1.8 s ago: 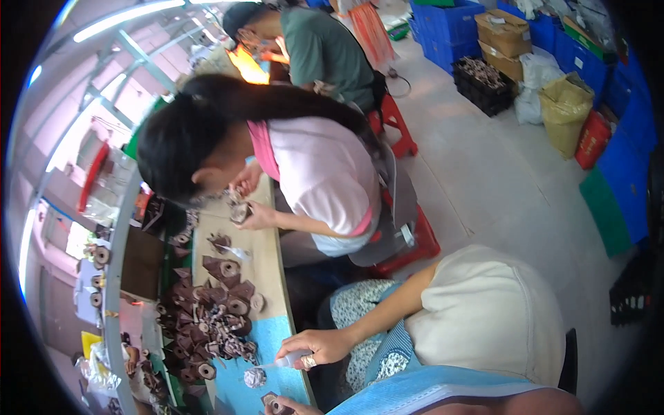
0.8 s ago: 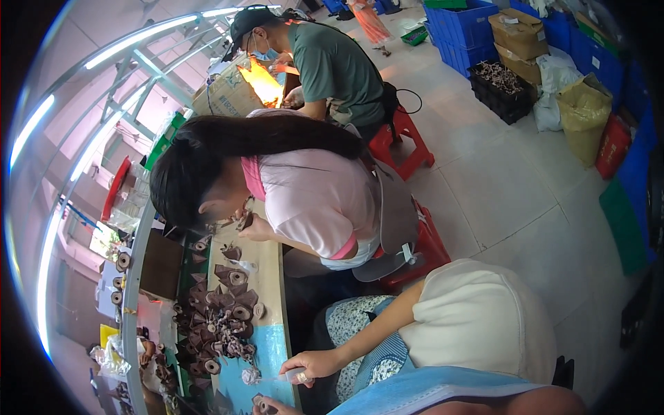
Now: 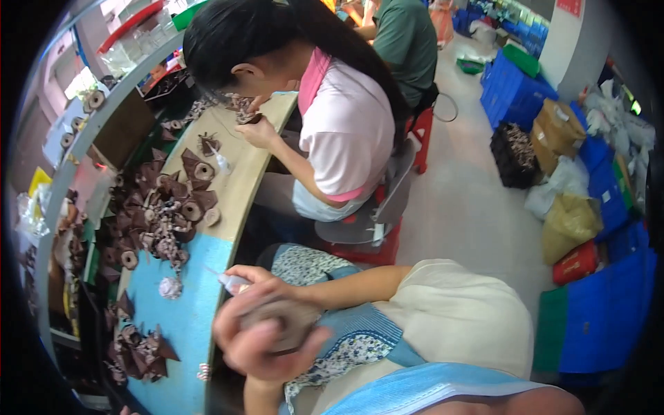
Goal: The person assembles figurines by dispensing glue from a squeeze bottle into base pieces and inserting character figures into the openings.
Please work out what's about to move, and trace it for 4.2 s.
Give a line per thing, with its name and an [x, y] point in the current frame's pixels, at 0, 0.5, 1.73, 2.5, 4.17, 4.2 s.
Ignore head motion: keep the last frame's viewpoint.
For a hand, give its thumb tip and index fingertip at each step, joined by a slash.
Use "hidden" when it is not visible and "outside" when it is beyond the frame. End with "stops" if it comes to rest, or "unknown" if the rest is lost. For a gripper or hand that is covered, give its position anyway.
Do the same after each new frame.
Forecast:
translucent glue squeeze bottle: [234, 283] [205, 290] [169, 322] [179, 319] [166, 301] [168, 301]
brown and beige cone base: [280, 322] [228, 324] [217, 314] stops
left hand: [330, 335]/[263, 323] [261, 334]/[204, 318] [232, 311]/[207, 307] [224, 309]/[203, 309] [231, 313]/[207, 302] [231, 313]/[207, 301]
right hand: [231, 291]/[220, 282] [229, 275]/[219, 262] [212, 297]/[196, 289] [215, 289]/[200, 280] [218, 292]/[197, 284] [219, 293]/[199, 283]

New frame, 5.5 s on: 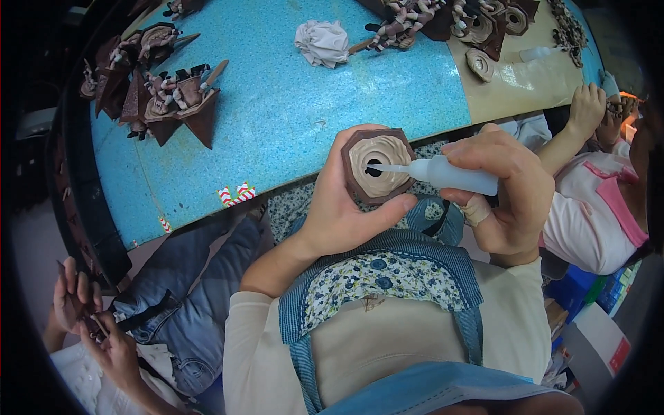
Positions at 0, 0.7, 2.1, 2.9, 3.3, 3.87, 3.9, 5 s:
translucent glue squeeze bottle: [453, 175] [368, 79] [266, 72] stops
brown and beige cone base: [378, 165] [283, 156] [274, 131] [318, 140] [321, 160] [366, 180] [366, 182] [373, 209]
small character figure with paddle: [392, 34] [392, 34] [412, 94] [412, 127] [401, 164] [396, 188] [391, 190] [383, 198]
left hand: [412, 206]/[384, 130] [314, 186]/[253, 121] [318, 111]/[197, 180] [353, 187]/[306, 107] [384, 173]/[343, 138] [394, 213]/[371, 152] [394, 215]/[372, 154] [372, 258]/[403, 188]
right hand: [456, 191]/[461, 159] [365, 98]/[355, 58] [422, 126]/[426, 94] [409, 149]/[414, 93] [385, 184]/[404, 137] [396, 201]/[397, 176] [395, 200]/[393, 178] [407, 198]/[382, 182]

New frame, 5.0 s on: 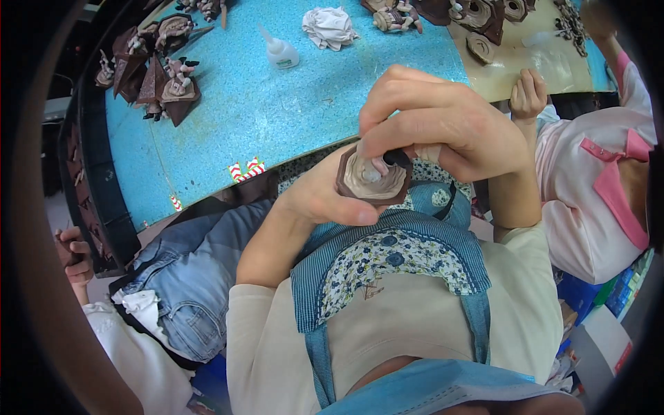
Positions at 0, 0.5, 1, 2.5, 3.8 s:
brown and beige cone base: [373, 178] [242, 111] outside stops
small character figure with paddle: [380, 164] [263, 84] [200, 11] stops
assembled figurine on brown base: hidden outside outside [576, 74] [416, 165]
left hand: [371, 223]/[402, 160] [362, 81]/[312, 43] [386, 134]/[375, 91] [603, 88]/[597, 76] [430, 178]/[416, 161]
right hand: [401, 162]/[377, 147] [446, 97]/[437, 76] [507, 85]/[515, 69] [579, 164]/[588, 169] [443, 177]/[435, 136]

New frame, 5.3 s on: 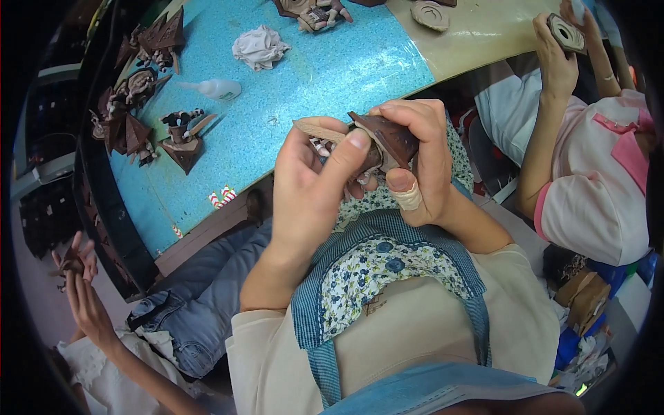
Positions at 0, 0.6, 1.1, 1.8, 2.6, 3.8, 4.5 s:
translucent glue squeeze bottle: [218, 89] [218, 89] [218, 89] [218, 89] [292, 74] [386, 67] [310, 133]
assembled figurine on brown base: [368, 147] [358, 151] [250, 208] [133, 220] [122, 197] hidden hidden
brown and beige cone base: outside outside outside outside outside [280, 131] [299, 151]
left hand: [360, 138]/[356, 139] [347, 196]/[320, 138] [297, 227]/[233, 216] [158, 210]/[135, 233] [233, 162]/[224, 149] [309, 144]/[279, 101] [342, 178]/[295, 118]
right hand: [385, 178]/[390, 108] [405, 140]/[367, 92] [284, 180]/[260, 145] [276, 159]/[263, 131] [296, 92]/[293, 63] [392, 88]/[393, 49] [350, 150]/[338, 104]

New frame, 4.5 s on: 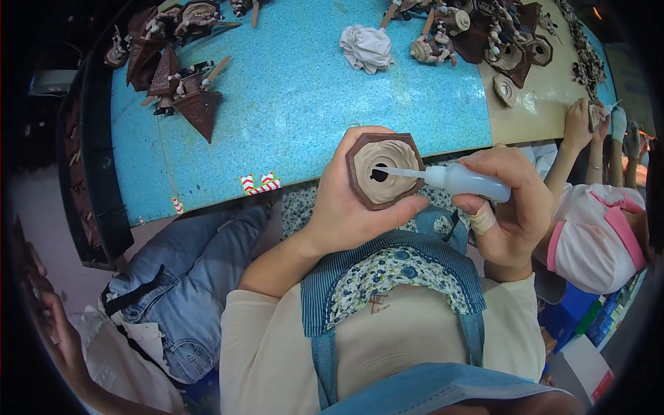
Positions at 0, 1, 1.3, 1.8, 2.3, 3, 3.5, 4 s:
translucent glue squeeze bottle: [467, 182] [467, 184] [470, 185] [465, 184] [437, 100] [349, 63] stops
brown and beige cone base: [384, 170] [389, 173] [391, 174] [386, 174] [308, 133] [297, 133] [335, 139] [354, 192]
small character figure with paddle: [433, 49] [433, 49] [433, 49] [433, 49] [433, 49] [432, 48] [432, 89] [425, 179]
left hand: [421, 210]/[393, 138] [425, 212]/[403, 142] [425, 214]/[404, 145] [424, 210]/[399, 150] [344, 167]/[292, 99] [353, 135]/[253, 114] [370, 182]/[331, 114] [408, 208]/[374, 152]
right hand: [456, 195]/[475, 161] [460, 195]/[476, 165] [461, 199]/[475, 168] [457, 197]/[470, 170] [429, 113]/[428, 81] [436, 64]/[429, 36] [440, 109]/[446, 98] [482, 166]/[446, 149]

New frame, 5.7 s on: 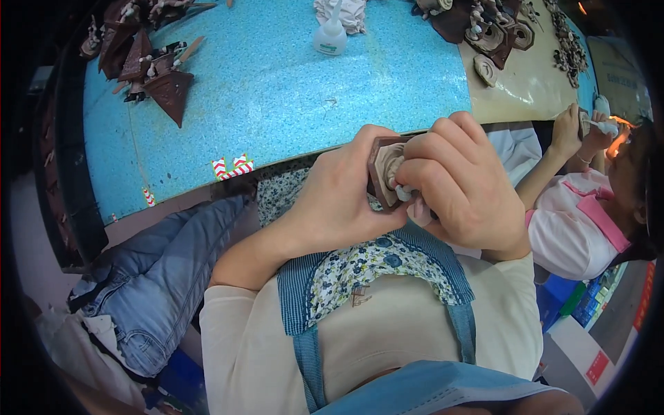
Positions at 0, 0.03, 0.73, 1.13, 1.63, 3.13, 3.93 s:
translucent glue squeeze bottle: [330, 36] [330, 36] [330, 36] [330, 36] [330, 36] [458, 133] [430, 152]
brown and beige cone base: [389, 171] [389, 172] [397, 187] [388, 182] [237, 106] hidden hidden
small character figure with paddle: [407, 187] [406, 188] [415, 205] [404, 167] [271, 70] hidden hidden
brown and beige cone base: outside outside outside outside outside [355, 143] [351, 156]
left hand: [410, 207]/[397, 143] [412, 208]/[398, 144] [416, 227]/[414, 160] [396, 231]/[420, 162] [266, 145]/[229, 55] [393, 187]/[372, 109] [385, 199]/[368, 124]
right hand: [420, 198]/[417, 174] [417, 198]/[415, 175] [413, 211]/[416, 190] [425, 176]/[396, 158] [382, 76]/[387, 23] [444, 156]/[456, 118] [428, 172]/[431, 137]

